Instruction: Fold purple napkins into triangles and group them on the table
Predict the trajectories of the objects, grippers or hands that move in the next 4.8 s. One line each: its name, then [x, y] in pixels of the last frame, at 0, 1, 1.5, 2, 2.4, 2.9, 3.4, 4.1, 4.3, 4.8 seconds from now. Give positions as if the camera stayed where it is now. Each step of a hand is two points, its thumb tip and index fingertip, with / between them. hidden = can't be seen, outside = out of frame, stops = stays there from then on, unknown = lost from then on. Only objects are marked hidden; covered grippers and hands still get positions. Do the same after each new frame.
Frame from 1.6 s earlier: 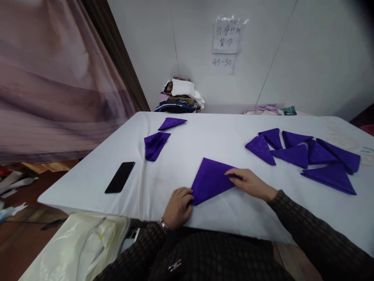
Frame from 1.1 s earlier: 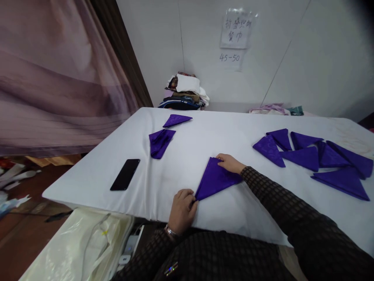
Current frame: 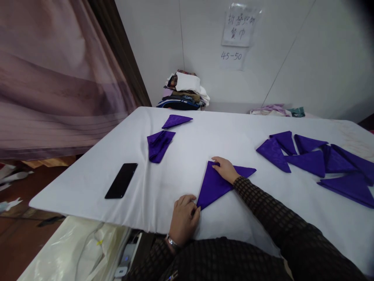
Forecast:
purple cloth napkin: [216, 181] [217, 179] [221, 174] [222, 174] [223, 175] [222, 176] [219, 179] [231, 184] [231, 189] [232, 188]
left hand: [198, 208]/[198, 213] [201, 197]/[202, 192] [222, 192]/[218, 175] [222, 193]/[218, 175] [222, 192]/[218, 175] [215, 193]/[213, 177] [195, 213]/[201, 199] [226, 215]/[232, 211] [235, 200]/[235, 201] [221, 189]/[218, 178]
right hand: [214, 166]/[211, 159] [214, 163]/[212, 158] [215, 161]/[213, 156] [232, 184]/[230, 167] [244, 170]/[245, 158] [221, 187]/[218, 172] [221, 188]/[218, 172] [231, 226]/[222, 200] [234, 214]/[226, 210] [236, 186]/[232, 181]

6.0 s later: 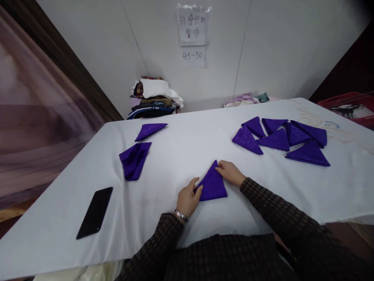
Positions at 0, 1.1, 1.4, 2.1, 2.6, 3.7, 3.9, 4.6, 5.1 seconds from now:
left hand: [201, 186]/[199, 179] [193, 195]/[193, 188] [194, 198]/[190, 193] [194, 202]/[194, 204] [192, 205]/[194, 206] [191, 201]/[194, 204] [191, 201]/[194, 203] [185, 208]/[190, 204] [199, 199]/[200, 189]
right hand: [216, 168]/[218, 170] [216, 167]/[215, 162] [217, 167]/[214, 159] [217, 164]/[214, 157] [217, 166]/[213, 159] [217, 166]/[214, 163] stops

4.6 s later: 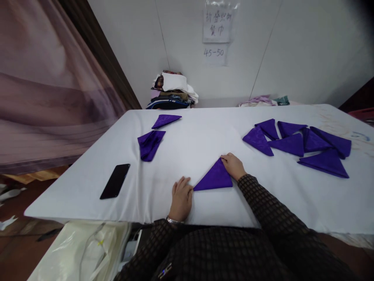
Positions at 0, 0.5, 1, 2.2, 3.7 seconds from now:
left hand: [189, 191]/[194, 189] [204, 184]/[205, 176] [232, 190]/[222, 169] [233, 190]/[224, 168] unknown
right hand: [223, 159]/[220, 158] [223, 159]/[220, 158] [223, 158]/[221, 157] [214, 165]/[215, 155] [201, 174]/[204, 159]

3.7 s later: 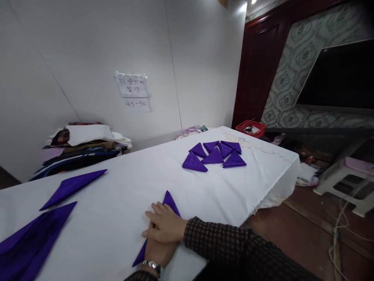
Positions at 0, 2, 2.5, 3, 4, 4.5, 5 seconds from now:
right hand: [142, 239]/[145, 213] [147, 239]/[151, 216] [151, 236]/[151, 215] [147, 239]/[151, 216] [154, 226]/[154, 211] [153, 225]/[157, 205] [161, 218]/[164, 200]

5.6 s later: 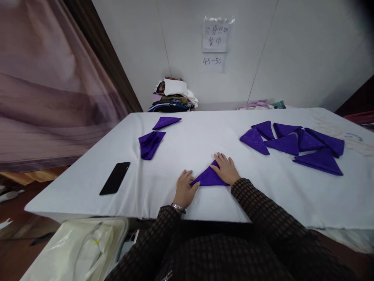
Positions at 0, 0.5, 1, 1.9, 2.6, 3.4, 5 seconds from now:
left hand: [198, 183]/[196, 183] [194, 184]/[195, 185] [192, 184]/[193, 187] [212, 169]/[211, 160] [216, 183]/[214, 168] [220, 188]/[214, 170] unknown
right hand: [211, 166]/[214, 155] [211, 166]/[214, 155] [211, 166]/[214, 156] [215, 165]/[214, 154] [214, 165]/[214, 156] [214, 178]/[214, 163] unknown

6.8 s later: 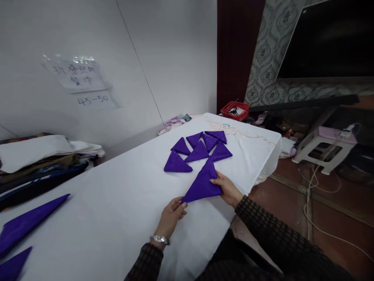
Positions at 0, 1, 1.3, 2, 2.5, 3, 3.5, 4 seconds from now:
purple cloth napkin: [205, 184] [208, 167] [205, 168] stops
left hand: [186, 203]/[184, 199] [185, 211]/[186, 208] [185, 212]/[186, 209] stops
right hand: [211, 182]/[208, 169] [212, 170]/[211, 166] [209, 172]/[207, 171] [213, 174]/[212, 176] [196, 178]/[193, 170] [195, 174]/[195, 164] [198, 173]/[197, 164] [207, 177]/[205, 169]

